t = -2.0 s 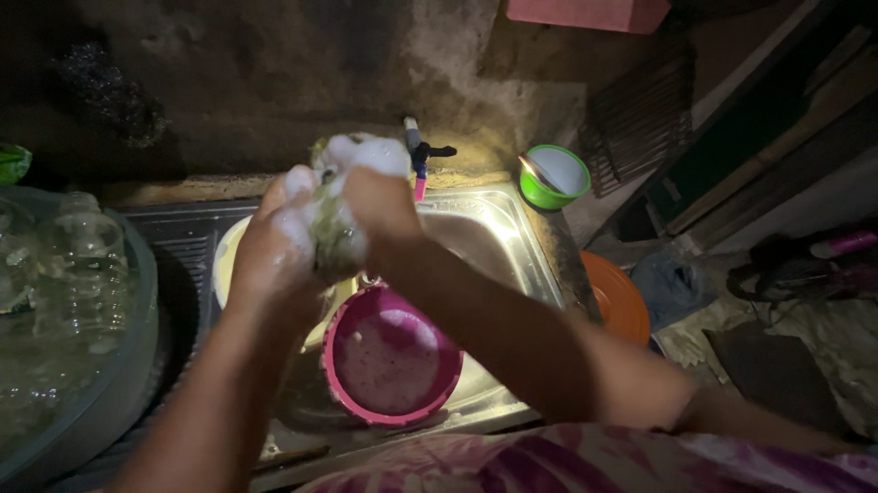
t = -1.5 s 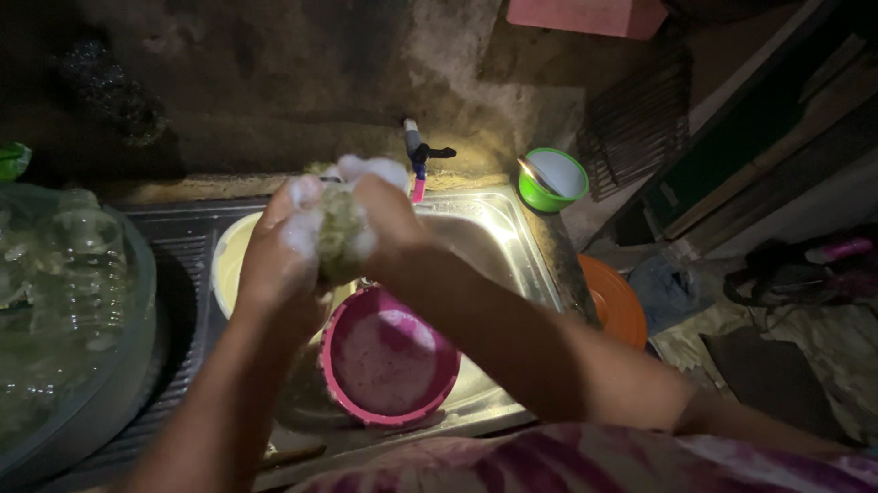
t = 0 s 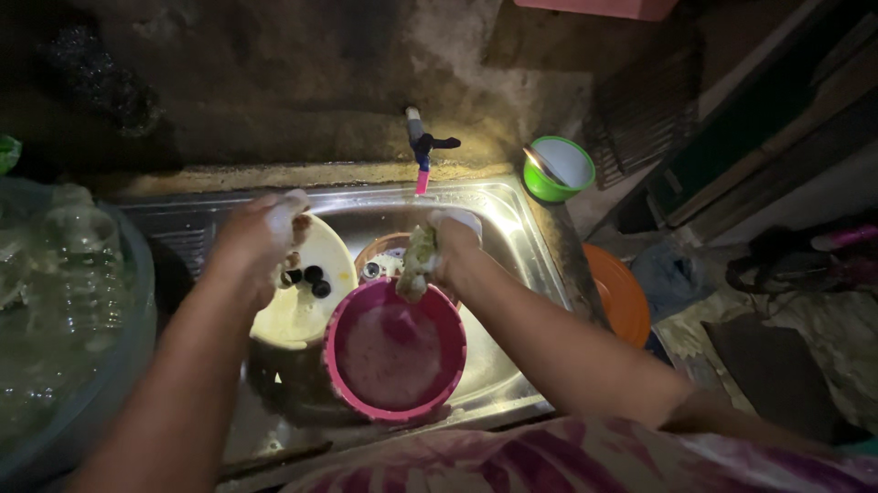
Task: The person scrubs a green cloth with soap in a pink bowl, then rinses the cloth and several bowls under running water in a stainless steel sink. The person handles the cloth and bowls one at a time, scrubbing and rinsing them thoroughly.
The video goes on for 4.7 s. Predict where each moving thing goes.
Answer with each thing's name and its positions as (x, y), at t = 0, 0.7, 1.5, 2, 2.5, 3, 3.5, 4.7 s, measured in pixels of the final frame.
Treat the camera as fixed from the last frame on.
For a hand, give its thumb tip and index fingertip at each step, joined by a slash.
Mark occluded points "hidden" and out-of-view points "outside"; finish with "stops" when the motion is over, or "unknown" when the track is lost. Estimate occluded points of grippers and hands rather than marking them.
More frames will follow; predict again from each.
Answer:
green scrubbing cloth: (417, 260) (376, 248) (318, 213) (318, 213) (313, 213) (329, 192) (325, 192) (341, 204)
black bottle cap: hidden hidden hidden (283, 166) (273, 127) (300, 124) hidden hidden
left hand: (302, 198)/(311, 207) (309, 298)/(307, 291) (304, 187)/(324, 203) (315, 165)/(332, 168) (307, 126)/(319, 114) (295, 82)/(297, 76) (284, 76)/(296, 88) (267, 76)/(305, 120)
right hand: (428, 213)/(423, 220) (376, 204)/(364, 222) (330, 168)/(330, 186) (319, 158)/(307, 124) (338, 207)/(335, 199) (303, 90)/(303, 101) (304, 111)/(302, 102) (304, 141)/(302, 123)

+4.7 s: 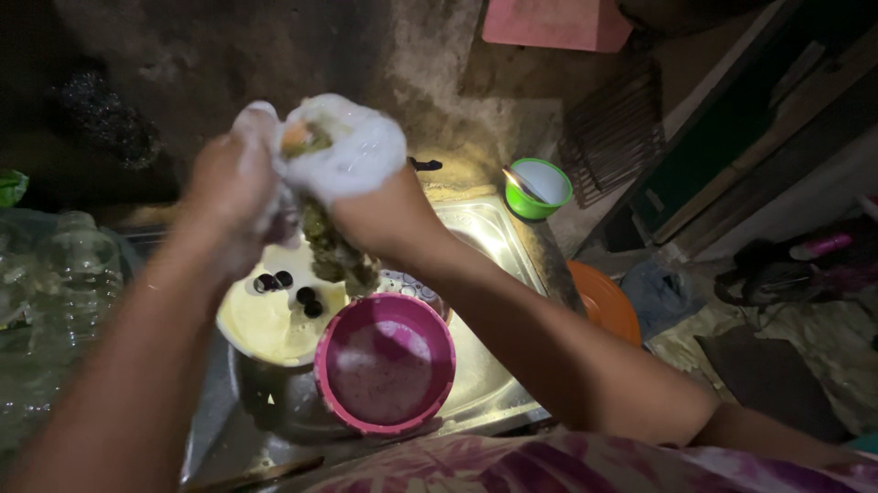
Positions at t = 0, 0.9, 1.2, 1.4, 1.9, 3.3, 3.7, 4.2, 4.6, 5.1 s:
green scrubbing cloth: (327, 226) (357, 284) (403, 273) (419, 265) (308, 208) (323, 288) (327, 272) (293, 175) (288, 169) (314, 243)
black bottle cap: hidden (318, 199) (373, 195) hidden hidden hidden hidden hidden hidden hidden
left hand: (260, 117)/(295, 155) (304, 176)/(323, 230) (304, 199)/(315, 221) (291, 203)/(305, 228) (343, 227)/(336, 211) (289, 298)/(288, 300) (294, 266)/(297, 265) (271, 209)/(291, 200) (286, 188)/(299, 182) (285, 159)/(291, 147)
right hand: (292, 172)/(291, 156) (312, 223)/(316, 216) (366, 209)/(376, 212) (394, 206)/(402, 214) (324, 168)/(335, 174) (314, 260)/(313, 275) (321, 241)/(319, 252) (278, 198)/(277, 191) (284, 207)/(288, 196) (298, 207)/(308, 197)

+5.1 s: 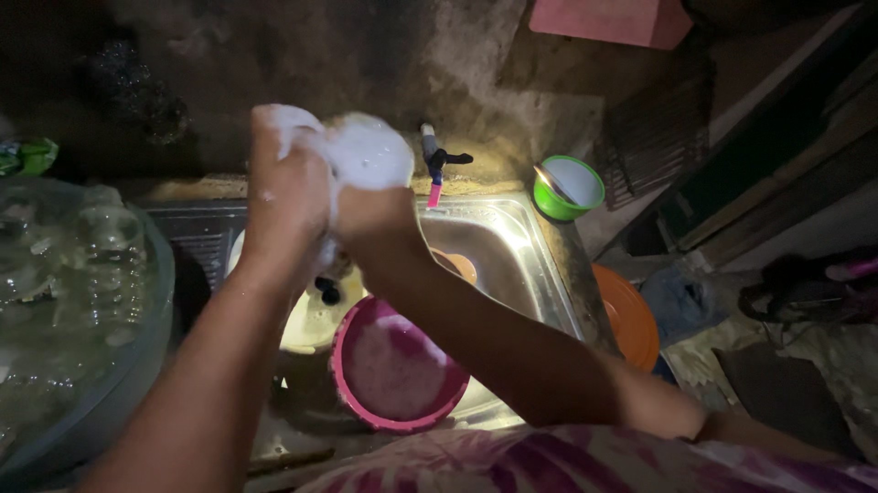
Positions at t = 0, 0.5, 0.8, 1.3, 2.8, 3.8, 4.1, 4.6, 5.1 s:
green scrubbing cloth: (336, 226) (340, 207) (346, 197) (356, 197) (335, 215) (414, 252) (428, 254) (455, 256) (381, 230)
black bottle cap: hidden hidden hidden hidden (297, 163) (367, 215) hidden hidden hidden
left hand: (314, 137)/(321, 125) (288, 98)/(277, 110) (281, 92)/(296, 131) (288, 96)/(292, 98) (275, 124)/(308, 147) (358, 201)/(359, 194) (370, 210)/(381, 204) (341, 222)/(347, 223) (270, 214)/(279, 213)
right hand: (322, 188)/(333, 178) (330, 134)/(321, 139) (327, 117)/(317, 125) (329, 120)/(311, 135) (331, 160)/(325, 157) (381, 200)/(390, 203) (394, 218)/(398, 218) (438, 218)/(438, 222) (376, 179)/(366, 195)

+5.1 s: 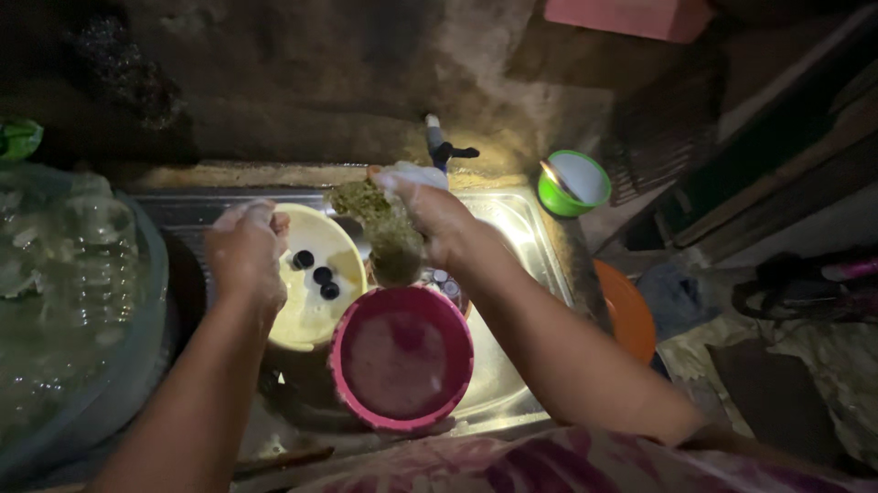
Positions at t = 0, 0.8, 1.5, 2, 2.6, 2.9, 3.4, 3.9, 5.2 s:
green scrubbing cloth: (381, 226) (354, 253) (364, 247) (353, 235) (369, 245) (353, 249) (348, 272) (347, 282) (375, 260)
black bottle cap: (322, 275) hidden hidden hidden hidden hidden (340, 204) hidden hidden
left hand: (263, 207)/(273, 205) (319, 285)/(324, 281) (318, 236)/(324, 241) (332, 173)/(344, 189) (353, 195)/(366, 200) (346, 197)/(369, 193) (319, 173)/(336, 177) (330, 153)/(334, 192) (331, 160)/(340, 176)
right hand: (378, 173)/(366, 188) (347, 221)/(338, 239) (356, 209)/(350, 218) (333, 203)/(339, 192) (345, 186)/(344, 180) (346, 173)/(339, 167) (333, 175)/(334, 181) (346, 174)/(336, 183) (343, 187)/(346, 174)

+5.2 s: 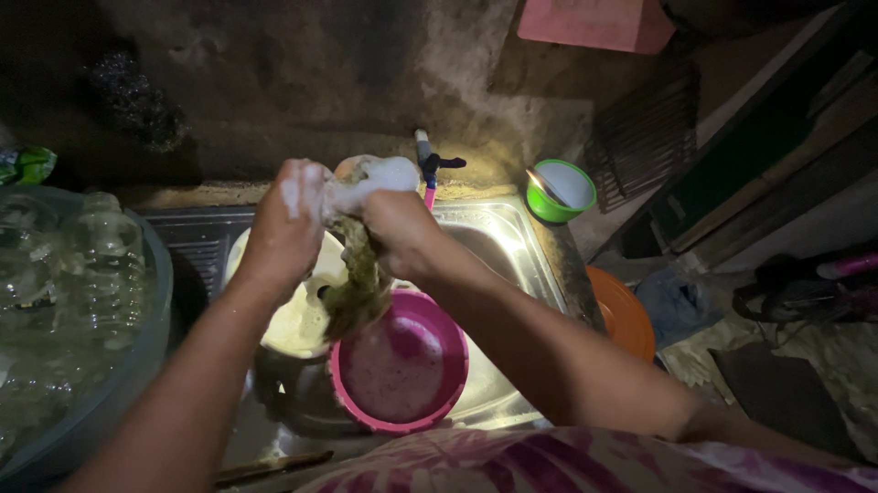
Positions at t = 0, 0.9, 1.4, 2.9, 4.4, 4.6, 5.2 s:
green scrubbing cloth: (357, 263) (336, 238) (309, 225) (447, 251) (348, 272) (347, 275) (355, 265)
left hand: (310, 172)/(322, 187) (294, 209)/(340, 219) (301, 221)/(334, 226) (370, 214)/(388, 235) (322, 327)/(324, 323) (320, 330)/(321, 324) (325, 312)/(328, 310)
right hand: (323, 196)/(326, 185) (337, 210)/(329, 226) (326, 209)/(313, 209) (434, 230)/(446, 239) (339, 251)/(333, 266) (341, 251)/(337, 263) (347, 245)/(339, 256)

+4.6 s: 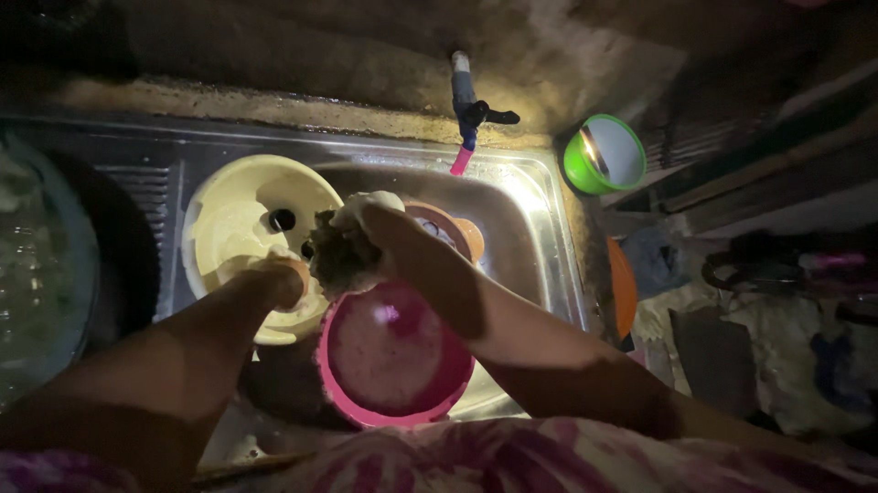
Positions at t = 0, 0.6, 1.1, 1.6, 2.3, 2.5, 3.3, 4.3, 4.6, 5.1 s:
green scrubbing cloth: (340, 252) (352, 243) (360, 168) (367, 255) (371, 300) (363, 290) (376, 272) (369, 226) (335, 254) (368, 265)
left hand: (295, 292)/(295, 282) (301, 270)/(305, 266) (341, 208)/(344, 194) (328, 198)/(317, 184) (341, 193)/(324, 170) (332, 158)/(323, 176) (298, 193)/(315, 217) (349, 228)/(356, 224) (335, 256)/(370, 240) (366, 262)/(391, 244)
right hand: (335, 219)/(327, 234) (344, 214)/(332, 227) (340, 176)/(337, 188) (352, 205)/(327, 213) (362, 239)/(333, 245) (351, 252)/(337, 253) (366, 245)/(375, 253) (357, 175)/(364, 185) (352, 207)/(338, 224) (377, 203)/(351, 220)

